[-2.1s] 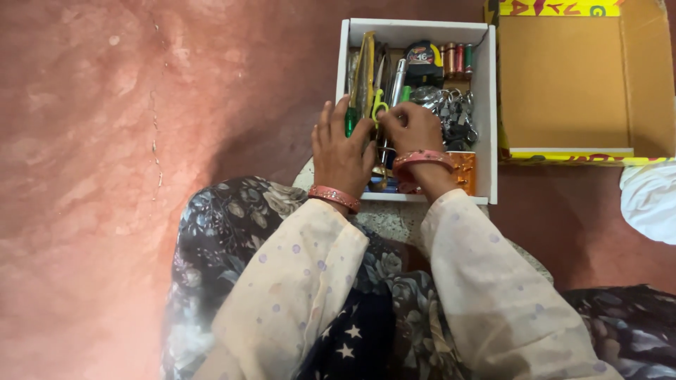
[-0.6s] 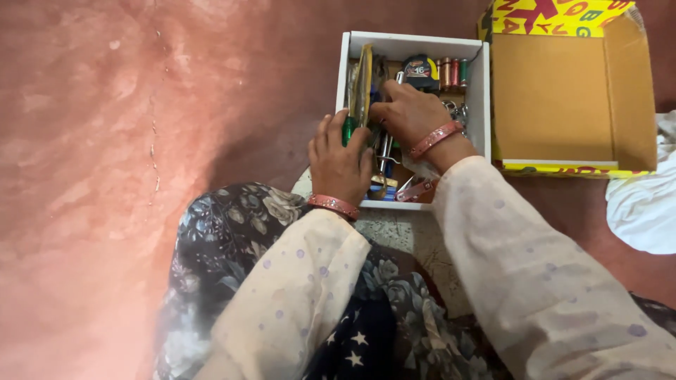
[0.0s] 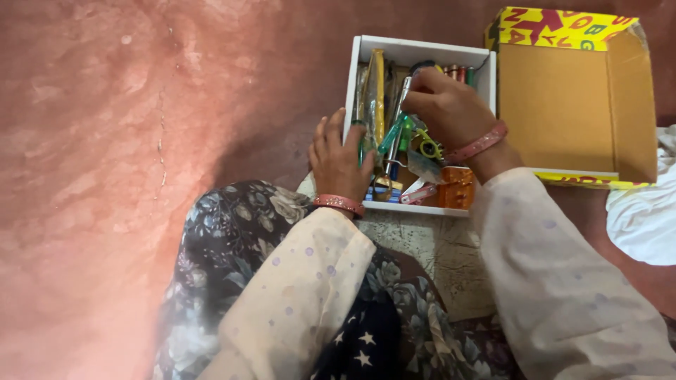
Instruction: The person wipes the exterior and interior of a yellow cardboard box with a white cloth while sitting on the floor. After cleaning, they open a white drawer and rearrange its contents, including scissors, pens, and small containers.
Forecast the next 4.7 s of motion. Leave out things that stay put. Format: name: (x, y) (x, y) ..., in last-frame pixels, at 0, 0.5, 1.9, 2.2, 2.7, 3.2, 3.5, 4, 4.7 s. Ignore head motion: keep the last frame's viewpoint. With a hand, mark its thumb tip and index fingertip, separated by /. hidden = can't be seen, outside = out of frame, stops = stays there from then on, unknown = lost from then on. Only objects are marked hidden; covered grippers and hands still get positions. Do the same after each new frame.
small yellow-green scissors: (425, 140) hidden (422, 132) (419, 134) (408, 124) (410, 130) (409, 121) (412, 117) (391, 126)
dark green screwdriver: (392, 134) (386, 125) hidden hidden (373, 138) stops
left hand: (369, 150)/(360, 133) (360, 140)/(350, 115) (386, 160)/(379, 146) (380, 158)/(379, 144) (369, 151)/(366, 125) (368, 151)/(364, 122) (368, 152)/(364, 123) (392, 172)/(389, 147) (379, 158)/(378, 140)
right hand: (413, 102)/(407, 104) (399, 110)/(398, 99) (433, 129)/(435, 119) (417, 147)/(431, 133) (410, 122)/(413, 124) (419, 123)/(414, 111) (421, 120)/(416, 108) (423, 120)/(421, 102) (395, 136)/(391, 120)

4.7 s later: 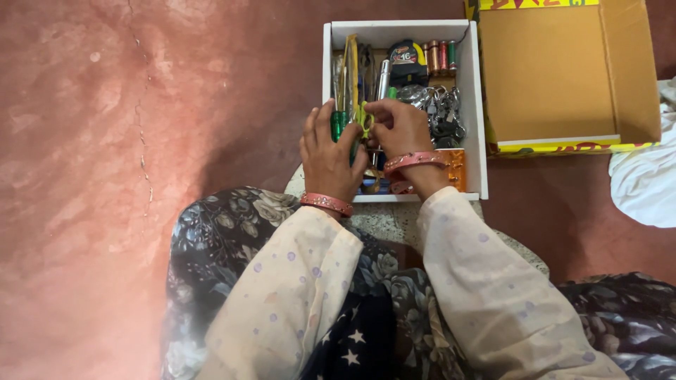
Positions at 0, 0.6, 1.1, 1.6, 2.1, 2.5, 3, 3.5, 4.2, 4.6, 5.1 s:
light green lighter: (392, 94) (388, 112) (388, 111) (410, 95) (349, 79) (338, 72) (340, 66) stops
left hand: (360, 147)/(357, 128) (374, 153)/(375, 127) (369, 152)/(369, 137) (363, 146)/(354, 117) (360, 142)/(343, 102) (365, 141)/(362, 107) (327, 125)/(324, 97) (347, 140)/(326, 104) (356, 156)/(330, 103) (363, 148)/(372, 119) (352, 143)/(356, 114)
right hand: (376, 121)/(369, 105) (392, 127)/(395, 119) (383, 132)/(391, 93) (398, 117)/(425, 87) (371, 110)/(365, 91) (398, 114)/(391, 100) (398, 157)/(398, 151) (395, 137)/(398, 136) (399, 141)/(402, 137) (396, 139)/(399, 135) (365, 95)/(367, 79)

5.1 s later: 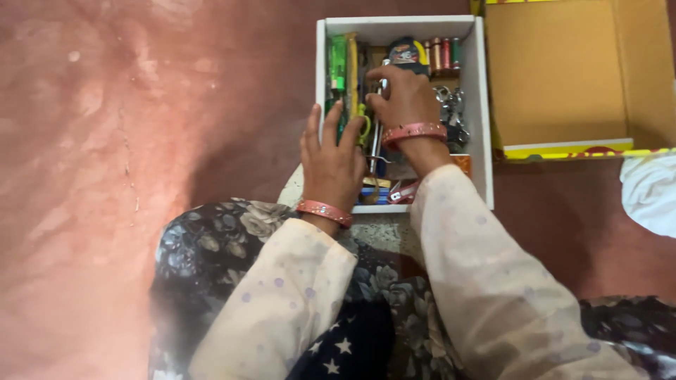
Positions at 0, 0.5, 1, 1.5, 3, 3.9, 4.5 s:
translucent blue lighter: hidden (362, 76) (364, 63) (409, 79) (397, 135) (395, 148) (400, 140)
left hand: (353, 150)/(358, 118) (355, 147)/(357, 116) (357, 148)/(357, 116) (367, 149)/(364, 118) (403, 167)/(391, 105) (409, 186)/(385, 114) (403, 173)/(392, 112)
right hand: (368, 96)/(371, 78) (359, 84)/(366, 71) (364, 77)/(371, 56) (426, 92)/(430, 79) (405, 146)/(412, 108) (408, 155)/(405, 140) (401, 158)/(403, 144)

